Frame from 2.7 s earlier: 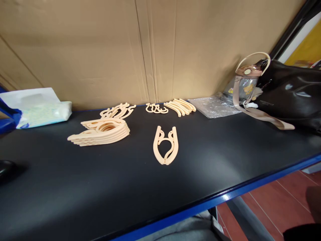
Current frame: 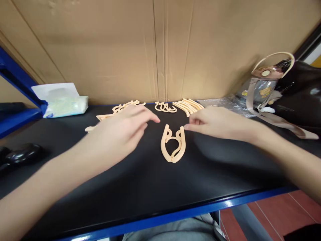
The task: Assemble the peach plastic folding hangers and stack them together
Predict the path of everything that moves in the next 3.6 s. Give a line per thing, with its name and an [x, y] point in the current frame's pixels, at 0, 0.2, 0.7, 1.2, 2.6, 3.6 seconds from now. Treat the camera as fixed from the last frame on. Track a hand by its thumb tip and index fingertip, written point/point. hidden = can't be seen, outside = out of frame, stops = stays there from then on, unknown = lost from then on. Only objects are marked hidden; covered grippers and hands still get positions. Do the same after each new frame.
assembled peach folding hanger: [173, 144] [173, 144] [169, 146] [167, 146] hidden [119, 149]
right hand: [189, 122]/[200, 125] [181, 130]/[196, 135] [175, 146]/[175, 138] [177, 166]/[169, 139] [174, 149]/[169, 143] [174, 150]/[169, 144]

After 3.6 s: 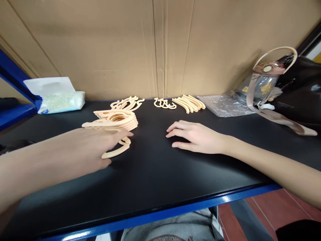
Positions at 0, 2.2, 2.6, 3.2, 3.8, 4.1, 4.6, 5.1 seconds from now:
assembled peach folding hanger: [116, 146] [104, 146] stops
peach notched hanger arm: hidden hidden hidden hidden [136, 107] [139, 110] [140, 112] [139, 113]
left hand: [112, 149]/[135, 137] [122, 161]/[147, 142] [132, 153]/[155, 140] [167, 159]/[174, 144] stops
right hand: [173, 146]/[168, 140] [174, 141]/[167, 137] [174, 142]/[168, 137] [144, 110]/[136, 107] [141, 107]/[136, 109] [141, 109]/[142, 110] [143, 112]/[142, 111] [139, 114]/[138, 112]

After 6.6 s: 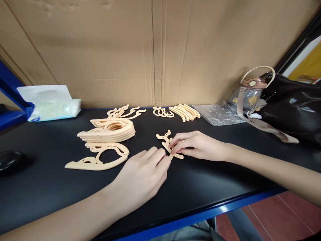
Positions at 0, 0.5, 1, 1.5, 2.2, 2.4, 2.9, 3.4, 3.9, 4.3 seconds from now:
peach notched hanger arm: [170, 141] [175, 144] [176, 147] [180, 151] stops
peach notched hanger arm: [170, 149] [173, 154] [173, 157] stops
peach hanger hook: [168, 114] [168, 114] [166, 113] [167, 127] [174, 144] stops
bunch of peach notched hanger arms: [122, 112] [122, 112] [122, 112] [122, 112] [122, 112] [122, 112] [121, 114] [134, 114] [136, 112] [136, 112]
left hand: [164, 165]/[167, 163] [167, 156]/[179, 155] [171, 161]/[175, 161] [169, 161]/[172, 168] [164, 160]/[176, 158] [165, 161]/[178, 156] [166, 164]/[178, 155] [166, 163]/[178, 154] stops
right hand: [177, 153]/[172, 159] [173, 115]/[170, 116] [166, 111]/[166, 115] [172, 130]/[173, 134] [164, 125]/[167, 121] [157, 117]/[166, 122] [108, 112]/[107, 117] [126, 108]/[124, 107] [180, 107]/[180, 106] [193, 109]/[191, 107]

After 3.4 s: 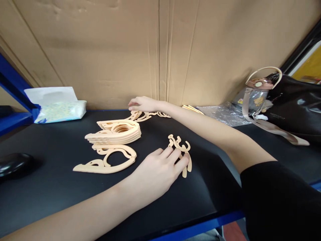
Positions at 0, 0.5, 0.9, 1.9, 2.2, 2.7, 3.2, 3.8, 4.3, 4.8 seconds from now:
peach curved hanger bar: hidden hidden hidden [195, 123] [184, 135] [181, 133] [191, 133] [191, 133] [188, 136] [177, 136]
peach curved hanger bar: hidden hidden hidden [200, 120] [193, 131] [189, 128] [194, 126] [189, 125] [188, 131] [179, 132]
left hand: [175, 165]/[186, 156] [175, 165]/[186, 158] [176, 163]/[185, 158] [175, 162]/[184, 155] [176, 162]/[185, 156] [175, 163]/[184, 158] [174, 163]/[183, 158] [173, 163]/[183, 158] [175, 164]/[183, 159] [176, 168]/[189, 163]
right hand: [131, 109]/[130, 108] [185, 108]/[185, 107] [199, 110]/[196, 108] [192, 122]/[190, 122] [192, 130]/[192, 133] [184, 138]/[189, 140] [194, 125]/[204, 130] [189, 124]/[194, 132] [185, 133]/[190, 134] [181, 135]/[181, 134]

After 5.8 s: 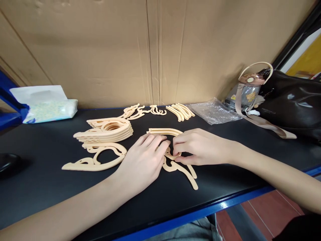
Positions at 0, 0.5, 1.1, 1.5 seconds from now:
peach hanger hook: [173, 155] [171, 142] hidden hidden
left hand: [163, 151]/[168, 146] [150, 145]/[164, 136] [151, 141]/[163, 132] [159, 146]/[172, 137]
right hand: [175, 158]/[179, 159] [179, 143]/[178, 146] [174, 141]/[163, 131] [168, 145]/[156, 132]

